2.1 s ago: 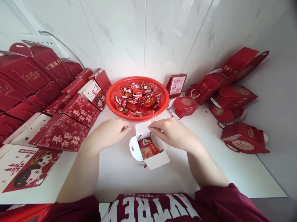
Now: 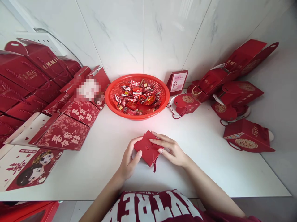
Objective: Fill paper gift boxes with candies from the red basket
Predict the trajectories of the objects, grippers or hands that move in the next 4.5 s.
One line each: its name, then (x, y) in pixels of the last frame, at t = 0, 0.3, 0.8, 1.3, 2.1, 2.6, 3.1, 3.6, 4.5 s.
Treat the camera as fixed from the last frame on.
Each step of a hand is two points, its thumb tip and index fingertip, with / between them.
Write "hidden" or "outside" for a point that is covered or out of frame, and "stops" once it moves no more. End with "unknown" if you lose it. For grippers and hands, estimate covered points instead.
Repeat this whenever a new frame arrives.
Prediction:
small red gift box with rounded flaps and cord handle: (148, 149) (149, 149) (150, 147) (148, 143) (147, 142) (145, 141) (139, 137) (137, 140) (105, 143)
left hand: (141, 150)/(141, 138) (141, 147)/(141, 136) (152, 152)/(147, 130) (149, 148)/(151, 129) (141, 149)/(144, 135) (141, 149)/(145, 142) (132, 139)/(135, 127) (132, 143)/(143, 132) (115, 147)/(111, 133)
right hand: (158, 150)/(150, 140) (158, 149)/(150, 140) (158, 151)/(152, 137) (155, 150)/(149, 141) (156, 152)/(152, 137) (154, 151)/(149, 141) (148, 169)/(141, 159) (164, 146)/(157, 143) (161, 150)/(154, 148)

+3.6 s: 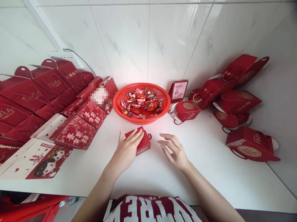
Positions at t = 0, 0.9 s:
small red gift box with rounded flaps and cord handle: (139, 141) (112, 142)
left hand: (135, 143)/(145, 134) (120, 146)/(117, 134)

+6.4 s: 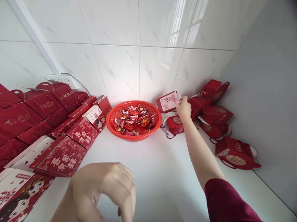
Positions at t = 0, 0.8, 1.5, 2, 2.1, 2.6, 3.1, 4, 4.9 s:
red gift box with pink illustrated front: (169, 102) (150, 152) (144, 156) (142, 158) (140, 155) (142, 154) (143, 155) (146, 156) (142, 160)
left hand: outside (140, 140)/(144, 143) (141, 147)/(148, 139) (136, 140)/(135, 143) (136, 138)/(135, 141) (139, 140)/(131, 148) (145, 144)/(145, 145) (136, 150)/(148, 143) (141, 148)/(147, 143)
right hand: (181, 103)/(182, 100) (157, 142)/(150, 150) (150, 148)/(143, 145) (153, 140)/(143, 142) (152, 140)/(142, 141) (150, 141)/(144, 142) (148, 143)/(146, 147) (155, 146)/(148, 143) (154, 147)/(152, 147)

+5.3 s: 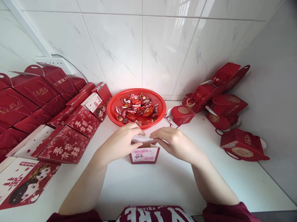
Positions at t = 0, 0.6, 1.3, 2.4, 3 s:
red gift box with pink illustrated front: (144, 152) (149, 148) (150, 157) (152, 159) (154, 155)
left hand: (142, 141)/(145, 138) (147, 139)/(142, 147) (147, 147)/(152, 147) (140, 164)/(155, 152) (148, 149)/(154, 155)
right hand: (156, 139)/(151, 140) (153, 140)/(156, 144) (159, 149)/(154, 159) (163, 149)/(162, 153) (159, 146)/(159, 152)

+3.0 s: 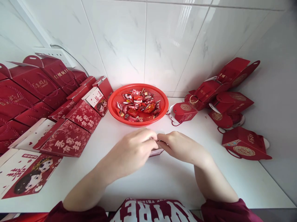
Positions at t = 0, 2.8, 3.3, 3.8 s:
red gift box with pink illustrated front: (155, 150) (136, 157) (150, 170) (155, 153)
right hand: (161, 142)/(160, 148) (147, 139)/(146, 145) (152, 140)/(149, 138) (162, 158)/(162, 153)

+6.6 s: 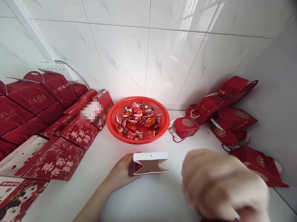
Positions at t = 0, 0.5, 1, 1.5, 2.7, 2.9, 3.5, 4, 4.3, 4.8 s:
red candy packet with gold lettering: hidden hidden hidden hidden (143, 117) (138, 122) hidden hidden hidden hidden
left hand: (139, 176)/(140, 156) (138, 175)/(140, 160) (138, 176)/(139, 160) (138, 176)/(139, 159) (137, 120)/(138, 116) (136, 122)/(136, 120) (132, 126)/(127, 115) (133, 144)/(130, 140) stops

